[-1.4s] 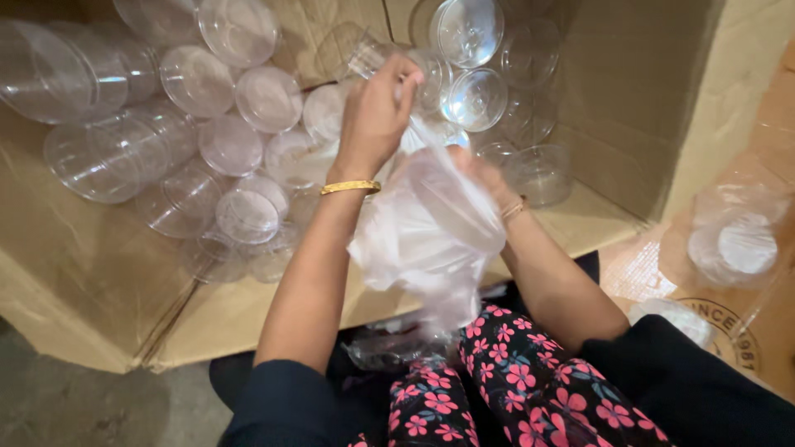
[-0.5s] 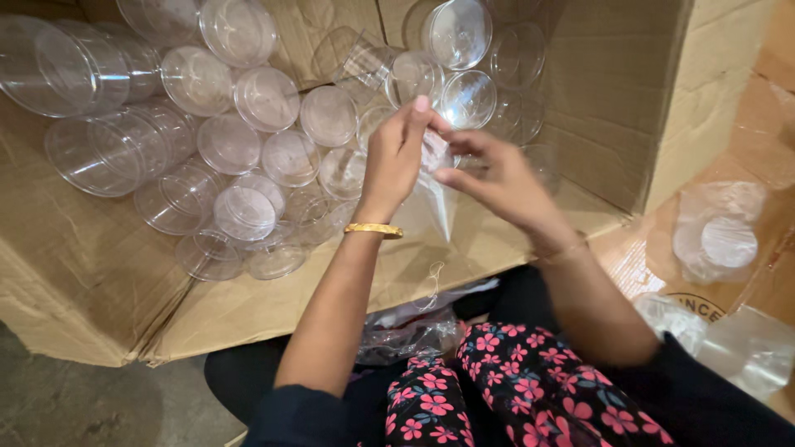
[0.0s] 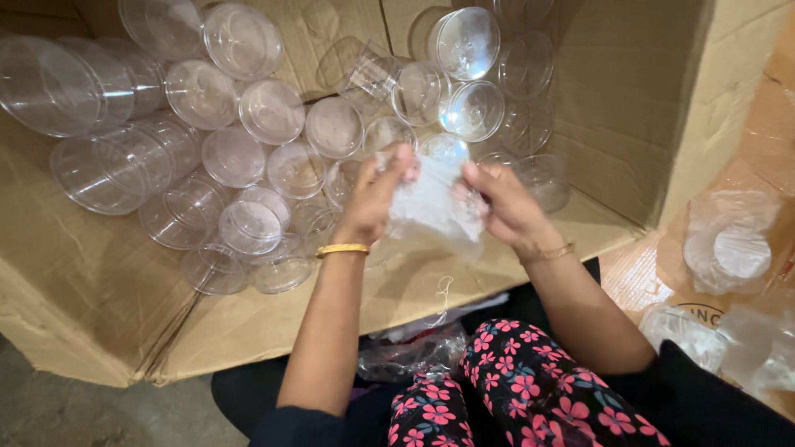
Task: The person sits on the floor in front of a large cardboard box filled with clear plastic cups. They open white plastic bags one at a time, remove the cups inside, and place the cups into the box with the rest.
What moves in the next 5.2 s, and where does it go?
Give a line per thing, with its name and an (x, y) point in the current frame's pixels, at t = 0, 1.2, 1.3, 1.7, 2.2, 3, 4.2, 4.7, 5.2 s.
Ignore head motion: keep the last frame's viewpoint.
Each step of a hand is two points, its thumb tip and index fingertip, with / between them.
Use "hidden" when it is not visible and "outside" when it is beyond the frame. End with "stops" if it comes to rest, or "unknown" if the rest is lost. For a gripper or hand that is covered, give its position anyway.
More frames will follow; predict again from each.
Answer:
thin translucent plastic bag: (435, 199) (405, 164) (409, 161) (410, 144) (418, 182) (756, 418) hidden hidden hidden
clear plastic cup: (420, 93) (420, 93) (420, 93) (420, 93) (427, 156) hidden hidden hidden hidden
thin translucent plastic bag: hidden hidden hidden hidden hidden (256, 421) (363, 288) (371, 269) (381, 246)
clear plastic cup: hidden hidden hidden hidden hidden (367, 236) (367, 236) (367, 236) (377, 251)
left hand: (403, 149)/(410, 168) (366, 110)/(370, 105) (369, 104)/(370, 102) (362, 111)/(359, 109) (399, 113)/(394, 108) (284, 351)/(289, 356) (316, 235)/(324, 243) (340, 229)/(336, 232) (350, 250)/(347, 254)
right hand: (467, 161)/(456, 175) (426, 97)/(425, 94) (428, 97)/(425, 95) (424, 91)/(428, 88) (451, 122)/(427, 120) (692, 355)/(702, 354) (401, 224)/(398, 241) (397, 219)/(396, 216) (393, 248)/(379, 234)

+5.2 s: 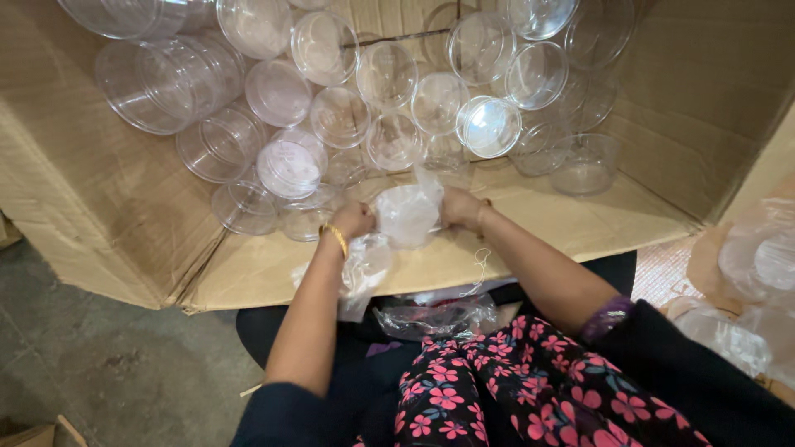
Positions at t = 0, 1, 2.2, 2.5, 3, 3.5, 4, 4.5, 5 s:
thin translucent plastic bag: (354, 273) (427, 267) (450, 235) (439, 210) (429, 233) (438, 228) (431, 187) (507, 261) outside
clear plastic cup: hidden hidden hidden hidden hidden (428, 208) (430, 173) (514, 256) hidden
left hand: (377, 211)/(373, 216) (414, 157)/(428, 167) (412, 175)/(402, 187) (409, 166)/(407, 163) (386, 182)/(390, 182) (397, 191)/(402, 192) (387, 148)/(389, 149) (455, 132)/(464, 127) (515, 308)/(523, 295)
right hand: (424, 215)/(410, 199) (667, 273)/(666, 254) (511, 164)/(501, 163) (467, 158)/(466, 152) (453, 175)/(446, 174) (452, 188)/(445, 186) (460, 145)/(458, 141) (567, 214)/(504, 200) (761, 405)/(756, 395)

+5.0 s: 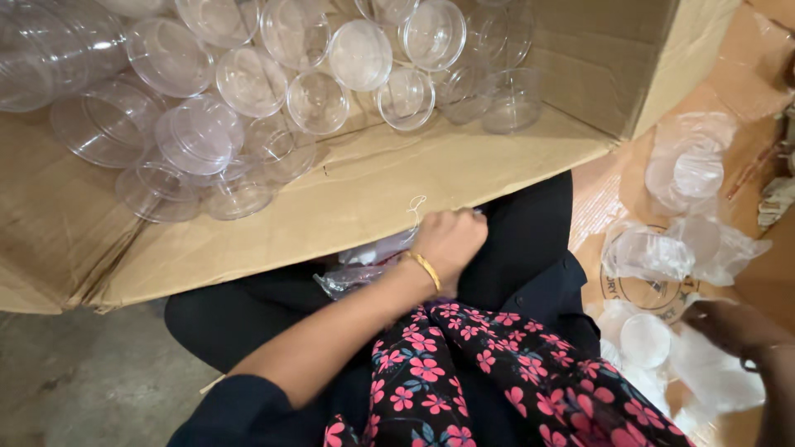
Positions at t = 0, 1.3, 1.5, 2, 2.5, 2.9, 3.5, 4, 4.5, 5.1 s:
bundle of white plastic bags: hidden (571, 94) (404, 13) (293, 255) (309, 252) (306, 251) (306, 241) (318, 241) (295, 253) (240, 253)
thin translucent plastic bag: hidden hidden hidden hidden hidden hidden hidden hidden (324, 186) (255, 167)
left hand: (462, 249)/(468, 234) (397, 271)/(408, 261) (280, 177)/(350, 202) (254, 186)/(277, 189) (246, 181)/(272, 188) (253, 155)/(255, 168) (239, 159)/(247, 158) (258, 161)/(261, 159) (225, 167)/(234, 173) (184, 153)/(184, 158)
right hand: (690, 302)/(687, 295) (647, 52)/(653, 26) (440, 44)/(439, 5) (326, 340)/(304, 318) (297, 179)/(305, 172) (300, 188)/(306, 188) (310, 172)/(321, 174) (321, 155)/(316, 157) (329, 96)/(331, 131) (246, 101)/(232, 92)

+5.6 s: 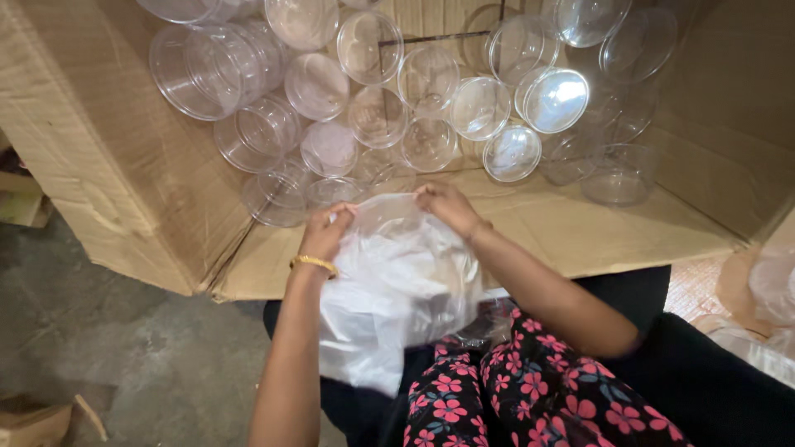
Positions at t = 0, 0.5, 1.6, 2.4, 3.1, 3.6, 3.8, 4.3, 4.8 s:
bundle of white plastic bags: (366, 317) (380, 326) (345, 215) (247, 91) (319, 161) (328, 102) (338, 110) (358, 150) (382, 179)
thin translucent plastic bag: (416, 255) (425, 236) hidden hidden hidden hidden hidden hidden hidden
clear plastic cup: (395, 236) (423, 234) hidden hidden hidden hidden hidden hidden hidden
clear plastic cup: hidden hidden hidden outside outside outside outside (433, 66) (501, 71)
clear plastic cup: hidden hidden hidden hidden outside outside outside (490, 58) (490, 58)
left hand: (351, 211)/(357, 211) (362, 216)/(361, 220) (377, 153)/(345, 98) outside (394, 132)/(397, 114) (393, 18)/outside (388, 26)/outside (406, 75)/(396, 32) (418, 132)/(413, 83)
right hand: (415, 196)/(411, 194) (427, 193)/(405, 214) (746, 128)/(770, 92) (518, 142)/(497, 111) (542, 126)/(528, 80) outside (496, 7)/outside (564, 61)/(562, 2) (569, 174)/(559, 115)

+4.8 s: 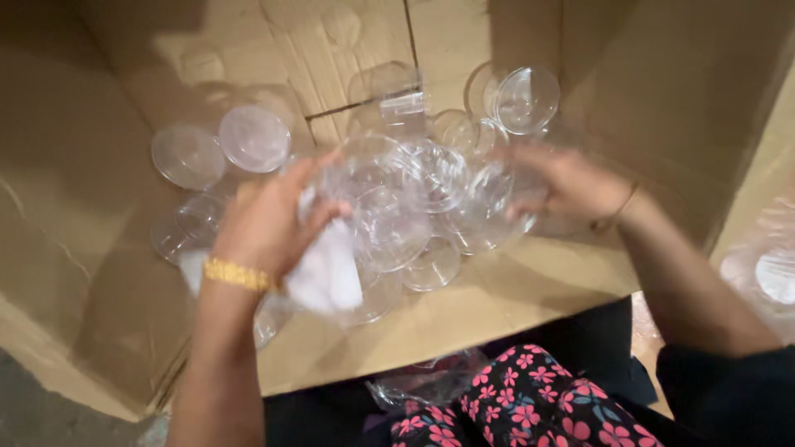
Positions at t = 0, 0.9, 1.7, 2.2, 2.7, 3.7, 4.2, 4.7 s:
bundle of white plastic bags: (311, 267) outside (400, 369) (429, 368) (441, 368) (430, 393) (438, 418) (453, 362)
clear plastic cup: (370, 180) outside hidden hidden hidden hidden outside hidden
thin translucent plastic bag: hidden hidden hidden hidden (468, 382) (489, 381) (492, 391) outside
left hand: (339, 212)/(328, 162) (289, 427)/(284, 432) (384, 240)/(385, 232) (407, 297)/(395, 260) (417, 292)/(423, 291) (409, 313)/(409, 307) (461, 301)/(452, 297) (454, 246)/(461, 261)
right hand: (513, 217)/(490, 160) outside (426, 319)/(418, 270) (453, 308)/(451, 301) (481, 287)/(471, 277) (507, 293)/(505, 284) (544, 323)/(495, 332) (772, 426)/(778, 413)

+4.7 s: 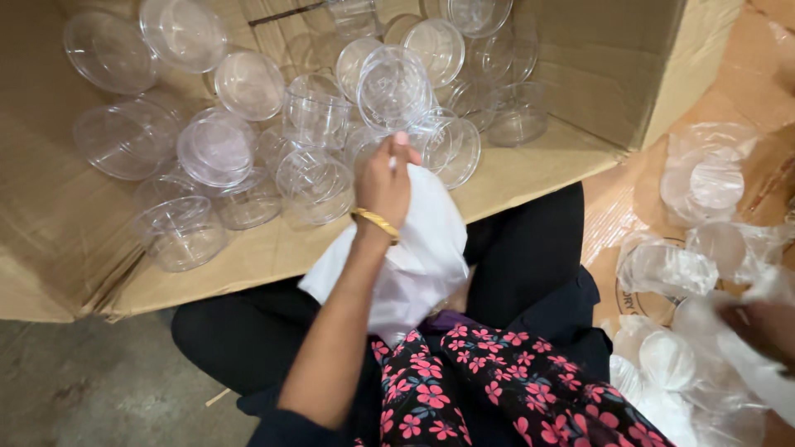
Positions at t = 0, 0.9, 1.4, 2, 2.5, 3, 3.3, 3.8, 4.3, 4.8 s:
bundle of white plastic bags: (404, 255) (415, 261) (410, 253) (400, 264) (363, 264) (382, 287) (382, 307) (376, 249) (351, 252) (356, 276)
thin translucent plastic bag: hidden hidden hidden (458, 243) (465, 215) (421, 140) (432, 167) (637, 274) hidden hidden
clear plastic cup: (445, 149) (445, 149) (445, 149) (445, 149) (451, 180) (456, 202) (451, 200) (637, 280) hidden hidden
thin translucent plastic bag: hidden hidden hidden hidden hidden (410, 333) (414, 319) (415, 272) (424, 257) (469, 254)
left hand: (401, 135)/(411, 159) (439, 184)/(444, 174) (395, 158)/(400, 173) (405, 160)/(418, 171) (420, 157)/(407, 166) (399, 191)/(395, 178) (405, 221)/(402, 218) (392, 125)/(396, 129) (408, 123)/(399, 134) (411, 164)/(416, 157)
right hand: (692, 312)/(699, 302) (461, 187)/(460, 181) (544, 148)/(524, 191) (521, 146)/(509, 148) (515, 111)/(513, 113) (480, 161)/(470, 150) (465, 189)/(454, 182) (613, 248)/(624, 242) (443, 194)/(436, 166) (466, 163)/(457, 164)

